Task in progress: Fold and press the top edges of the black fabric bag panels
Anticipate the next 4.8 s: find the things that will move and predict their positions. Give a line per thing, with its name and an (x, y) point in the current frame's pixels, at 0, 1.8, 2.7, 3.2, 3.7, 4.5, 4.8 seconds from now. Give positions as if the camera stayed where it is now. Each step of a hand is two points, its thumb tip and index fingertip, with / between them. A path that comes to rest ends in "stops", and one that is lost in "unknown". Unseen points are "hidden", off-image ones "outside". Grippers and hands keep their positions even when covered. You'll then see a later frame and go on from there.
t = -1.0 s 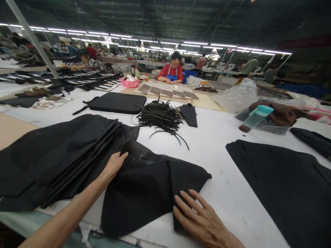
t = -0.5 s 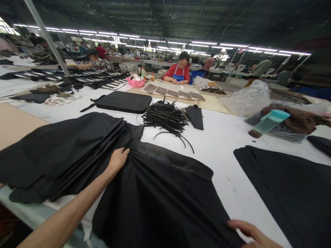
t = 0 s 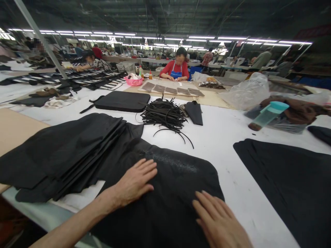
black fabric panel with slit: (165, 200) (164, 199) (161, 200) (167, 204) (174, 207) (171, 207) (172, 204)
left hand: (150, 182)/(155, 166) (136, 168)/(138, 161) (142, 160)/(139, 165) (141, 158)/(139, 156) (139, 165)/(137, 169) unknown
right hand: (206, 221)/(196, 203) (192, 201)/(188, 193) (161, 160)/(163, 164) (200, 169)/(202, 172) (221, 176)/(224, 184) (215, 178)/(217, 178) (204, 177)/(207, 178)

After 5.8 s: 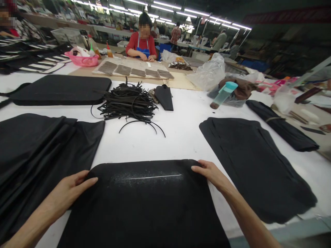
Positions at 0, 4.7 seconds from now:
black fabric panel with slit: (145, 207) outside
left hand: (101, 177)/(99, 177) (104, 172)/(109, 163)

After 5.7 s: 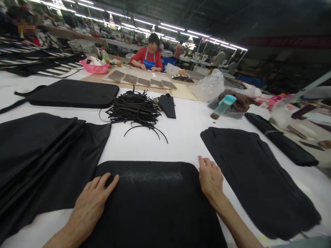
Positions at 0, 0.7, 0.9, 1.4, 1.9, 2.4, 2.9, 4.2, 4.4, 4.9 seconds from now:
black fabric panel with slit: (153, 207) (149, 208) (148, 192) (146, 209) stops
thin black strip: (162, 133) (162, 133) (162, 133) (158, 130) (171, 140) (165, 169) (151, 231) (145, 206) (147, 202) (154, 183)
thin black strip: (142, 127) (142, 127) (142, 127) (141, 126) (163, 145) (156, 167) (143, 209) hidden hidden hidden
left hand: (96, 191)/(118, 177) (86, 190)/(106, 176) (78, 189)/(98, 174) (101, 175)/(116, 167) (117, 171)/(125, 171) (137, 192)/(147, 180) (133, 221)/(122, 241) (105, 217)/(105, 219) (103, 210)/(105, 212) (110, 184)/(108, 190)
right hand: (201, 167)/(196, 160) (193, 172)/(191, 169) (200, 173)/(194, 168) (159, 135)/(162, 133) (189, 149)/(186, 151) (177, 209)/(175, 219) (171, 221)/(169, 227) (171, 198)/(174, 207) (175, 193)/(179, 203) (182, 181)/(187, 191)

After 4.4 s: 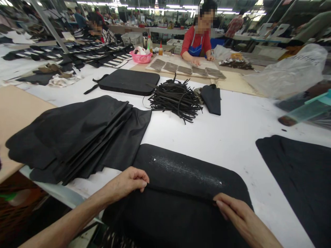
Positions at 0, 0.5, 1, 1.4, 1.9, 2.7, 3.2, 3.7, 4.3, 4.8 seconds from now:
thin black strip: (181, 194) (188, 178) (187, 175) (187, 174) stops
left hand: (146, 185)/(147, 187) (150, 164)/(149, 169) (150, 161)/(149, 164) (152, 161)/(149, 164) (152, 160)/(150, 163) (155, 160)/(147, 164) (153, 160)/(148, 163) (150, 161)/(153, 158) (155, 193)/(182, 179) (139, 176)/(157, 171)
right hand: (216, 200)/(219, 213) (224, 190)/(229, 204) (223, 187)/(226, 197) (223, 186)/(225, 196) (222, 185)/(224, 195) (228, 185)/(230, 196) (226, 185)/(231, 195) (235, 190)/(229, 184) (199, 192)/(186, 174) (202, 191)/(190, 177)

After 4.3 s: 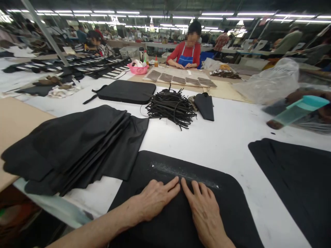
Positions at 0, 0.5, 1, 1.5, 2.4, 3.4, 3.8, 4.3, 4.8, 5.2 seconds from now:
thin black strip: hidden hidden hidden (156, 207) (185, 195) (189, 174) (187, 173) (186, 173) stops
left hand: (153, 201)/(179, 184) (137, 184)/(155, 178) (143, 182)/(155, 175) (166, 162)/(171, 168) (170, 187)/(171, 195) (154, 162)/(153, 164) (151, 161)/(151, 164) stops
right hand: (196, 197)/(183, 180) (200, 196)/(187, 182) (233, 207)/(219, 192) (159, 205)/(154, 202) (196, 186)/(187, 193) (222, 181)/(222, 187) stops

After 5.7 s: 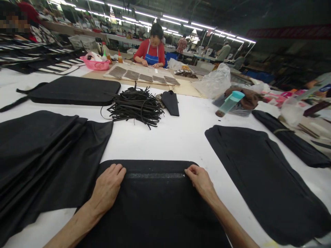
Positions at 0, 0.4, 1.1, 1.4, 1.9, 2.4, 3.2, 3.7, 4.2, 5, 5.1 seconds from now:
black fabric panel with slit: (153, 208) (153, 208) (153, 208) (153, 208) (153, 208) (153, 208) (149, 206) (147, 211) (149, 218) (151, 211) (148, 212)
left hand: (116, 176)/(125, 174) (115, 186)/(129, 171) (105, 186)/(126, 170) (105, 175)/(117, 164) (138, 193)/(150, 172) (119, 187)/(132, 173) (143, 208)/(153, 196) (140, 205)/(152, 192) (161, 183)/(166, 180) (150, 185)/(154, 188) (138, 186)/(143, 189)
right hand: (187, 169)/(189, 176) (186, 170)/(189, 178) (186, 172)/(183, 171) (187, 175)/(179, 168) (162, 181)/(154, 171) (188, 183)/(179, 173) (156, 165)/(153, 161) (162, 157)/(161, 159) (161, 159)/(162, 163) (178, 181)/(174, 185) (179, 181)/(175, 185)

